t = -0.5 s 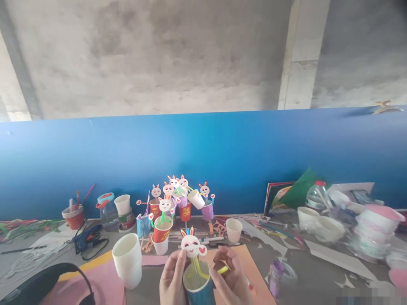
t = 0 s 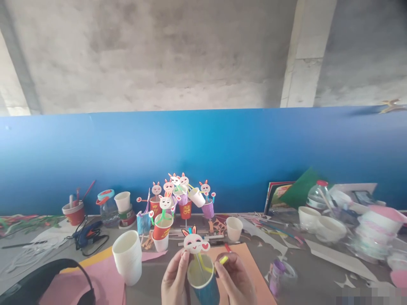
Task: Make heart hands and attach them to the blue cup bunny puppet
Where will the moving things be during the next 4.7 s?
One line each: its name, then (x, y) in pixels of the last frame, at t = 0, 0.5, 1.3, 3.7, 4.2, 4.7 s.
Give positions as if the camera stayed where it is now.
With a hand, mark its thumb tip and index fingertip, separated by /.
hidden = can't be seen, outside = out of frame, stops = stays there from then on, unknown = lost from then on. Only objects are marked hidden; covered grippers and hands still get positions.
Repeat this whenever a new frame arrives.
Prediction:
blue cup bunny puppet: (201, 271) (203, 271) (206, 272) (207, 284) (199, 296) (200, 286)
left hand: (186, 253)/(187, 249) (185, 254)/(186, 250) (188, 257)/(189, 249) outside (206, 284)/(208, 291) (205, 260)/(204, 264)

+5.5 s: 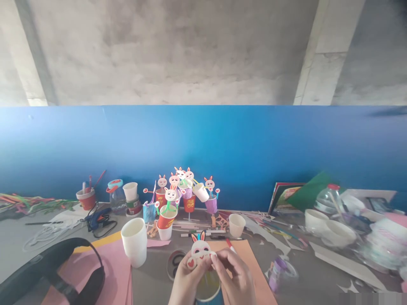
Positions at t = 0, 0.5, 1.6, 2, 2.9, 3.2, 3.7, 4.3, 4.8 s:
left hand: (210, 257)/(209, 256) (197, 250)/(198, 253) (193, 255)/(192, 272) (194, 254)/(194, 266) (193, 255)/(196, 258) (194, 255)/(197, 258) (194, 254)/(193, 262) stops
right hand: (213, 254)/(212, 268) (216, 249)/(215, 260) (212, 253)/(216, 270) (212, 252)/(211, 263) (212, 250)/(214, 262) (212, 251)/(215, 262) (213, 249)/(215, 261) (212, 250)/(218, 265) (214, 253)/(219, 267)

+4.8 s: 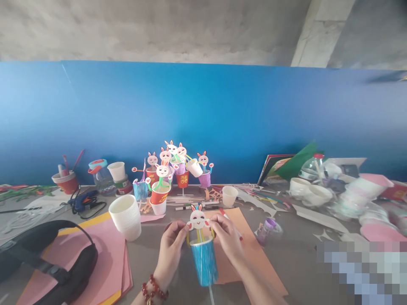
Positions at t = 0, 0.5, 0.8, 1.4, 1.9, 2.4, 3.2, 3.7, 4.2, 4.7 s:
blue cup bunny puppet: (202, 246) (201, 248) (201, 248) (202, 241) (200, 240) (204, 238) (202, 236) (200, 230) (201, 231) (205, 234)
left hand: (190, 226)/(187, 232) (188, 224)/(186, 233) (187, 224)/(185, 233) (188, 225)/(189, 227) (187, 225)/(188, 227) (195, 236)/(195, 220) (198, 245)/(193, 216) (192, 241)/(197, 221) (194, 248)/(197, 221) (198, 251)/(200, 223)
right hand: (209, 220)/(214, 231) (209, 221)/(213, 232) (209, 221)/(213, 234) (211, 219)/(209, 227) (214, 217)/(212, 228) (214, 216)/(213, 226) (219, 219)/(210, 222) (216, 220)/(208, 228) (217, 222)/(210, 222) (217, 219)/(220, 227)

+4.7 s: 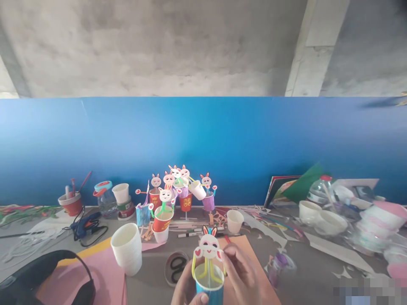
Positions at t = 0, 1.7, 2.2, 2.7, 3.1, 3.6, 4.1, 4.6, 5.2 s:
blue cup bunny puppet: (209, 274) (185, 252) (191, 257) (213, 274) (212, 268) (210, 240) (210, 238) (210, 250) (207, 258)
left hand: (203, 297)/(203, 259) (179, 260)/(179, 239) (184, 269)/(184, 243) (205, 298)/(199, 253) (200, 242)/(201, 248) (200, 219)/(200, 220) (200, 220)/(201, 225) (206, 230)/(206, 227) (206, 285)/(218, 280)

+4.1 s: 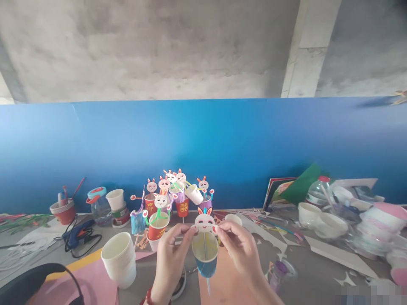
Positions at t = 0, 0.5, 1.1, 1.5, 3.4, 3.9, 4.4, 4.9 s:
blue cup bunny puppet: (205, 247) (205, 262) (200, 273) (199, 281) (191, 289) (202, 302) (210, 297) (205, 297)
left hand: (195, 228)/(196, 234) (201, 239)/(201, 236) (199, 304)/(211, 298) outside (184, 251)/(179, 249) (198, 256)/(195, 259) (197, 270)/(195, 279) (189, 265)/(188, 280)
right hand: (217, 227)/(217, 240) (216, 237)/(214, 243) outside/(228, 288) outside unknown

